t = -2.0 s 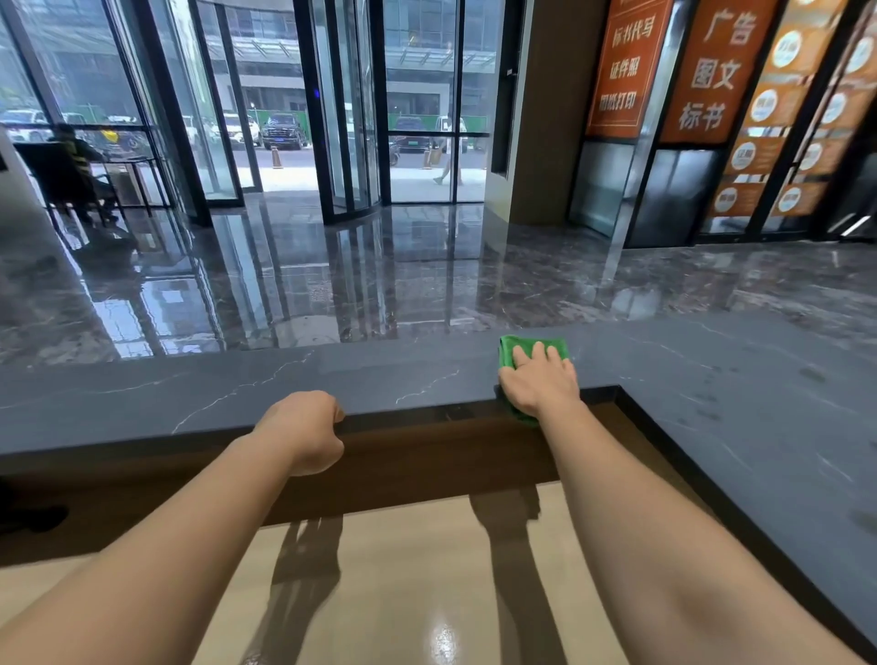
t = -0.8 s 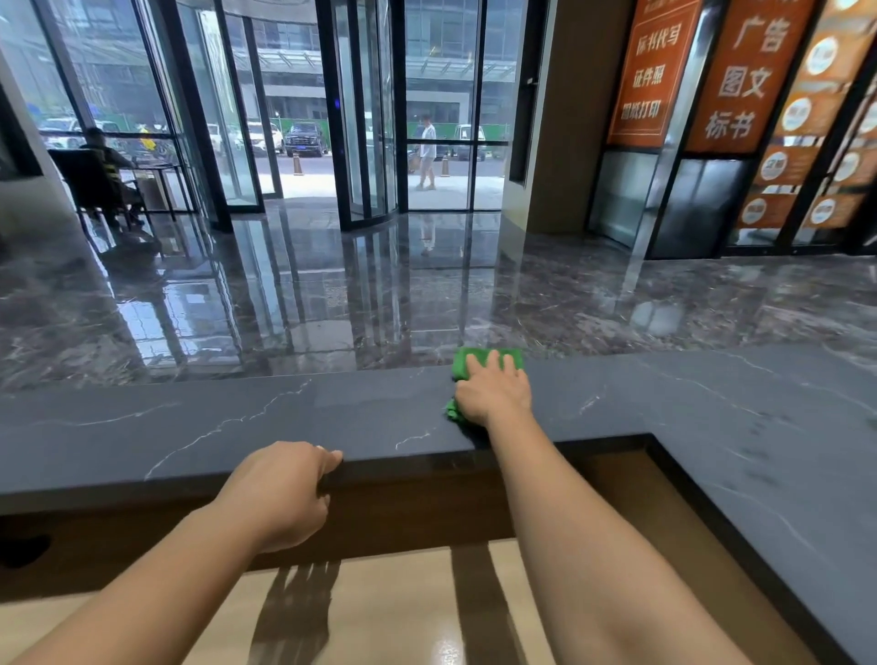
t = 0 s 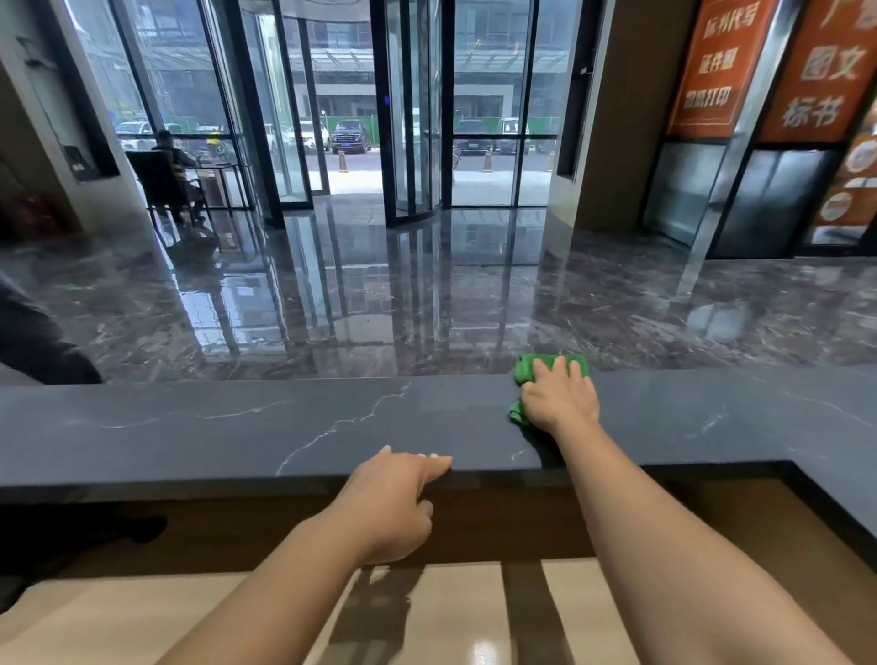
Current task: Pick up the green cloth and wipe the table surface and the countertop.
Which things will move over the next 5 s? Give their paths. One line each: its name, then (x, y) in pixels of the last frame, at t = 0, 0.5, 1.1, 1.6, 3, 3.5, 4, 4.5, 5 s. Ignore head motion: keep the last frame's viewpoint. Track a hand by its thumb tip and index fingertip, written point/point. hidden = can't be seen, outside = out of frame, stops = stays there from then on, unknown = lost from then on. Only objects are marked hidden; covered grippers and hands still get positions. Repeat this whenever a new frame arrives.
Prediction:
green cloth: (548, 381) (343, 409) (542, 421) (420, 430) (844, 453) (844, 454) (742, 402) (846, 382) outside
left hand: (426, 484)/(451, 431) (299, 477)/(312, 418) (364, 475)/(391, 419) (364, 494)/(392, 436) outside outside (846, 465)/(828, 427) outside/(874, 417) outside
right hand: (537, 382)/(541, 365) (327, 422)/(331, 385) (534, 423)/(538, 389) (403, 441)/(402, 401) outside/(834, 460) (858, 474)/(809, 426) (748, 415)/(711, 381) (857, 384)/(823, 356) outside/(867, 366)

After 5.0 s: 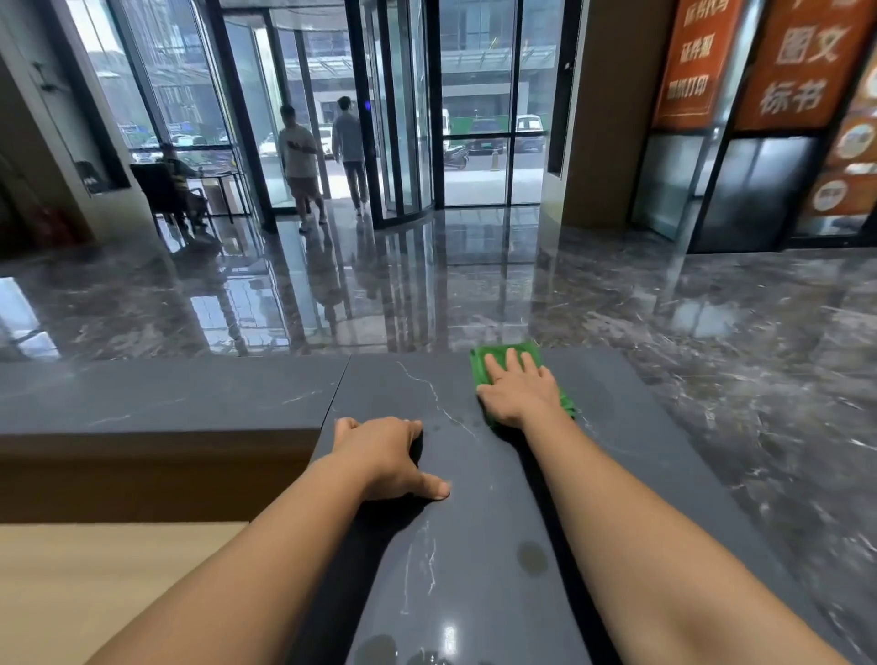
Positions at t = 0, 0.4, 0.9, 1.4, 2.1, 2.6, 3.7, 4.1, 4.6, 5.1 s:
green cloth: (515, 373) (462, 377) (596, 355) (450, 389) (599, 387) (499, 425) (495, 475) (673, 467) (563, 524) (655, 525)
left hand: (457, 482)/(424, 436) (456, 484)/(420, 438) (453, 481)/(420, 436) (454, 484)/(423, 430) (453, 480)/(419, 430) (452, 468)/(429, 400) (439, 536)/(422, 491) (438, 537)/(425, 485) stops
right hand: (485, 381)/(492, 348) (457, 384)/(452, 353) (581, 365)/(586, 337) (427, 402)/(426, 367) (578, 392)/(579, 356) (482, 434)/(479, 391) (476, 485)/(481, 430) (667, 480)/(669, 430) (525, 525)/(546, 463) (649, 541)/(653, 478)

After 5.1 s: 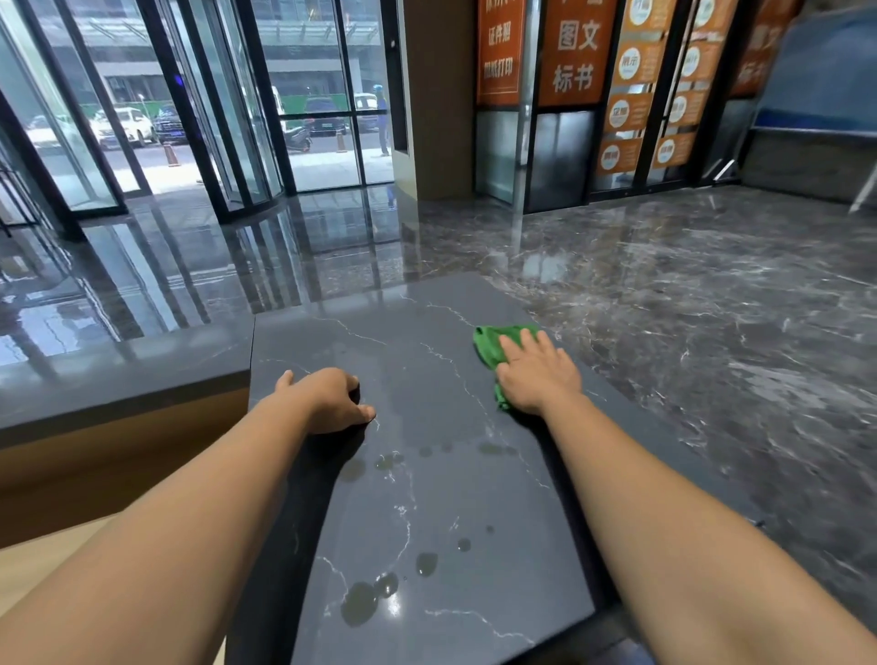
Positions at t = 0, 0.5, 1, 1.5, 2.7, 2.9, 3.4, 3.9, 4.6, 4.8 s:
green cloth: (510, 357) (524, 370) (426, 414) (567, 380) (638, 422) (603, 462) (567, 501) (652, 474) (509, 423) (481, 385)
left hand: (374, 402)/(354, 381) (372, 399)/(358, 386) (399, 470)/(374, 430) (462, 543)/(402, 499) (507, 664)/(408, 516) outside/(409, 512) (521, 662)/(404, 530) (513, 654)/(418, 566) (436, 495)/(387, 441) (328, 428)/(312, 395)
right hand: (507, 363)/(505, 331) (502, 377)/(512, 339) (415, 430)/(410, 383) (566, 391)/(558, 353) (626, 437)/(614, 388) (571, 475)/(571, 414) (570, 520)/(544, 454) (627, 491)/(624, 422) (488, 437)/(484, 385) (463, 394)/(462, 353)

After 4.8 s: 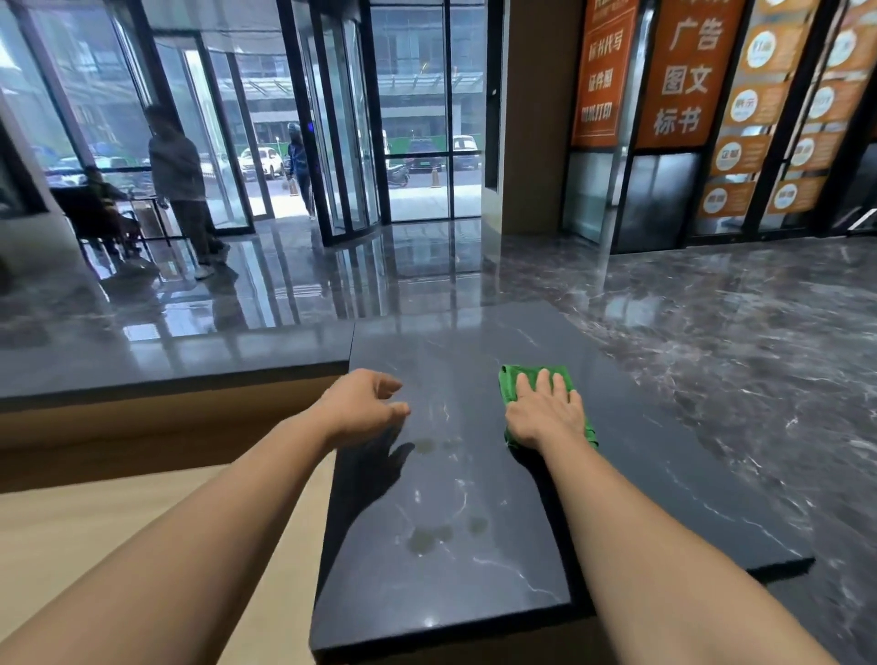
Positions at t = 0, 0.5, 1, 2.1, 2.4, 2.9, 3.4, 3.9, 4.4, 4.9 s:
green cloth: (541, 398) (508, 352) (372, 352) (444, 352) (357, 382) (446, 366) (453, 379) (397, 400) (503, 380) (361, 435)
left hand: (410, 407)/(399, 382) (328, 362)/(359, 383) (308, 363)/(343, 392) (313, 350)/(360, 393) (298, 353)/(351, 392) (291, 359)/(325, 404) (287, 375)/(330, 415) (292, 400)/(329, 415) (345, 517)/(370, 456) (336, 537)/(368, 478)
right hand: (524, 401)/(528, 367) (489, 354)/(498, 330) (351, 361)/(348, 336) (427, 357)/(429, 330) (330, 392)/(332, 362) (448, 372)/(443, 349) (431, 385)/(442, 354) (393, 407)/(388, 377) (495, 393)/(495, 362) (334, 455)/(336, 405)

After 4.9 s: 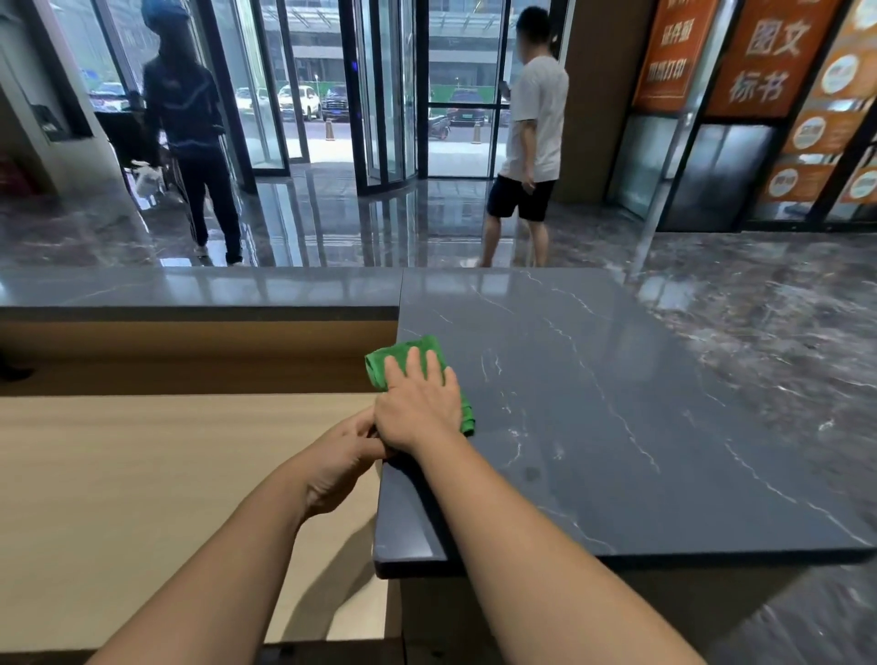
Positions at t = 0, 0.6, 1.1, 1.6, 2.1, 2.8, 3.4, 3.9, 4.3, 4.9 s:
green cloth: (415, 378) (558, 364) (497, 397) (417, 414) (588, 415) (411, 482) (601, 477) (424, 490) (399, 453) (402, 355)
left hand: (394, 469)/(423, 419) (414, 458)/(418, 408) (389, 520)/(413, 439) (392, 526)/(400, 452) (388, 513)/(401, 450) (316, 454)/(360, 476) (308, 449)/(372, 487) (299, 439)/(383, 506) (346, 377)/(394, 400) (367, 288)/(421, 328)
right hand: (389, 393)/(392, 346) (559, 378)/(552, 342) (469, 403)/(483, 360) (415, 428)/(410, 380) (589, 430)/(587, 386) (369, 495)/(391, 431) (603, 495)/(601, 439) (393, 489)/(409, 445) (368, 445)/(368, 410) (385, 353)/(394, 309)

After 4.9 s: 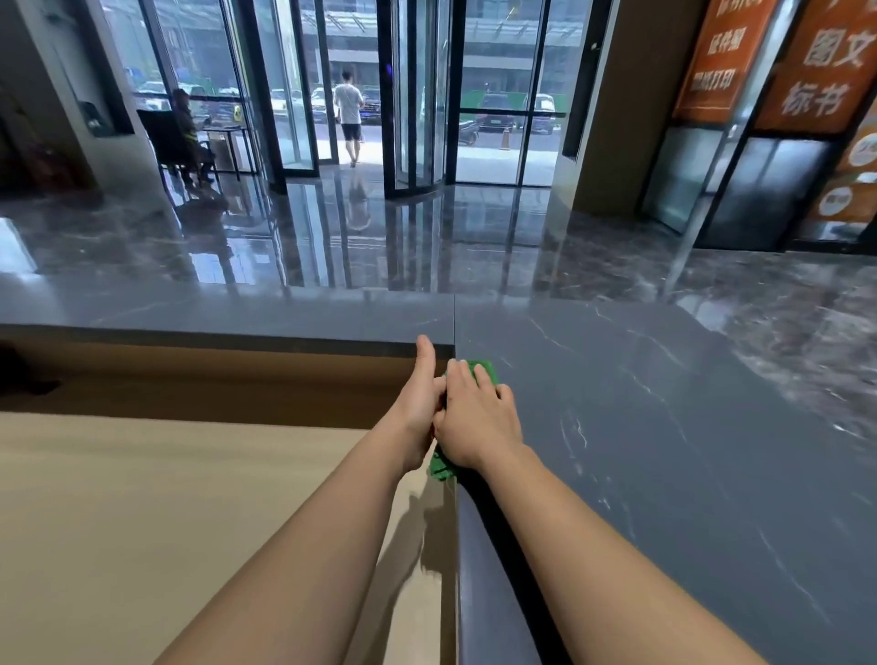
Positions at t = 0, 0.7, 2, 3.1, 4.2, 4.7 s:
green cloth: (463, 411) (465, 382) outside outside outside outside
left hand: (432, 337)/(487, 382) (439, 316)/(479, 349) outside outside outside (727, 661)/(686, 607)
right hand: (444, 409)/(454, 354) (454, 392)/(452, 334) outside/(452, 638) outside/(841, 660) outside outside

